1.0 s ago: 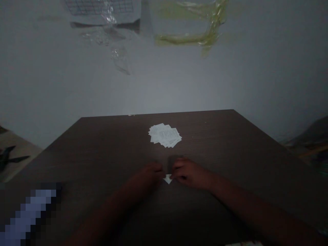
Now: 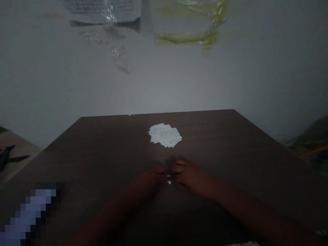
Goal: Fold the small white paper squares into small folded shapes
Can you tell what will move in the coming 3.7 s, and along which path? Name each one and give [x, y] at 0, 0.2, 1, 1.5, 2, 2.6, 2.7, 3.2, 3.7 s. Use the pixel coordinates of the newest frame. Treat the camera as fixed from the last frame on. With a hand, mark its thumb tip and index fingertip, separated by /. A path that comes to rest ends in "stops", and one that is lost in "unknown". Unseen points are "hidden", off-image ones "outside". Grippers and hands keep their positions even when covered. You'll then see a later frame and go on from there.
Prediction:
small folded white paper boat: [169, 180] [169, 181] [170, 178] [169, 179] [168, 178] [169, 178] [169, 176] [167, 175] [168, 169]
left hand: [163, 182]/[165, 189] [162, 181]/[166, 188] [162, 198]/[168, 190] [167, 205]/[170, 189] [163, 183]/[164, 187] [159, 179]/[166, 180] [162, 179]/[167, 179] [165, 181]/[169, 175] [169, 175]/[167, 174]
right hand: [173, 183]/[173, 185] [174, 184]/[173, 186] [182, 182]/[177, 184] [176, 190]/[163, 188] [176, 188]/[170, 189] [171, 178]/[166, 180] [171, 177]/[167, 179] [171, 168]/[177, 165] [168, 170]/[173, 168]

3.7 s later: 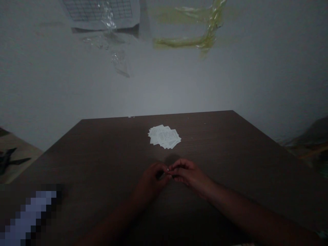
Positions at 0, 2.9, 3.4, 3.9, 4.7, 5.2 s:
left hand: [168, 177]/[167, 176] [166, 168]/[161, 167] [167, 171]/[165, 170] [171, 172]/[166, 178] [165, 179]/[169, 181] [175, 201]/[176, 174]
right hand: [167, 172]/[172, 170] [166, 175]/[170, 169] [168, 173]/[171, 178] [165, 174]/[173, 179] [170, 174]/[174, 177] [177, 185]/[173, 187]

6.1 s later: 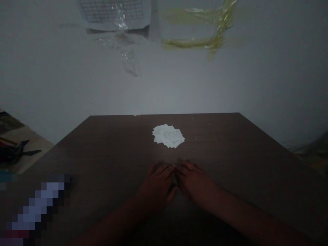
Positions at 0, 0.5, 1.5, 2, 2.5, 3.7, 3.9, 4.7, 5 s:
left hand: [173, 188]/[179, 175] [167, 177]/[173, 168] [178, 165]/[177, 167] [179, 170]/[177, 172] [173, 179]/[172, 173] [169, 177]/[171, 173] [168, 177]/[171, 173] [173, 171]/[174, 171] [173, 171]/[175, 169]
right hand: [180, 182]/[171, 177] [177, 173]/[170, 172] [181, 169]/[177, 171] [181, 170]/[174, 171] [180, 170]/[171, 169] [179, 172]/[171, 170] [179, 173]/[169, 172] [178, 172]/[172, 172] [178, 170]/[175, 170]

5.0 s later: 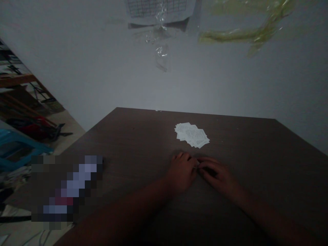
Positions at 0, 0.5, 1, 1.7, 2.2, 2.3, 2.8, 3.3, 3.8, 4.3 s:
left hand: [193, 170]/[195, 169] [197, 171]/[200, 168] [196, 170]/[198, 171] [188, 164]/[189, 167] [181, 162]/[186, 163] [182, 162]/[187, 164] [186, 169]/[193, 169] [188, 167]/[193, 167] [190, 169]/[194, 166] [191, 170]/[195, 163]
right hand: [200, 170]/[196, 170] [199, 167]/[203, 169] [199, 168]/[197, 172] [201, 165]/[202, 169] [203, 163]/[204, 167] [202, 163]/[204, 167] [203, 166]/[202, 169] [197, 170]/[199, 167] [197, 168]/[202, 165] [195, 169]/[200, 164]

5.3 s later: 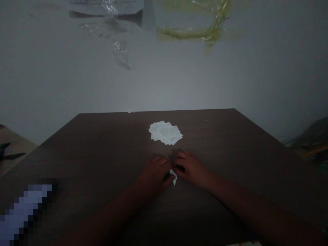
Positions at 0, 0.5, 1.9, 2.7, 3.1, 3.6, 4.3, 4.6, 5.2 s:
left hand: [168, 176]/[172, 172] [167, 182]/[171, 171] [168, 177]/[170, 169] [165, 172]/[171, 169] [163, 178]/[172, 167] [164, 176]/[172, 168] [158, 175]/[171, 176] [158, 182]/[170, 178] [162, 182]/[172, 178]
right hand: [172, 169]/[172, 170] [175, 179]/[172, 171] [182, 185]/[183, 190] [178, 193]/[175, 192] [177, 172]/[176, 174] [174, 176]/[175, 175] [177, 166]/[176, 169] [176, 172]/[176, 174] [177, 163]/[176, 165]

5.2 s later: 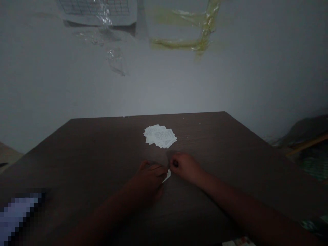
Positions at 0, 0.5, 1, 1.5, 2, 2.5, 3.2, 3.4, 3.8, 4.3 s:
small folded white paper boat: [168, 175] [164, 165] [183, 146] stops
pile of white paper squares: [160, 136] [160, 136] [160, 136] [160, 137] [153, 149] [154, 150] [152, 149] [150, 145] stops
single white paper square: hidden hidden hidden hidden hidden hidden hidden [162, 159] [163, 170] [162, 173]
left hand: [158, 186]/[167, 181] [158, 166]/[162, 163] [157, 150]/[158, 141] [155, 155]/[158, 144] [148, 164]/[151, 159] [149, 163]/[153, 159] [143, 156]/[147, 157] [145, 162]/[148, 163] [147, 179]/[154, 176] [152, 169]/[157, 162]
right hand: [173, 166]/[171, 168] [170, 176]/[165, 177] [176, 161]/[177, 159] [169, 171]/[166, 164] [167, 174]/[162, 167] [165, 180]/[160, 173] [163, 185]/[156, 172] [163, 182]/[155, 167] [176, 171]/[165, 153] [172, 182]/[164, 186]

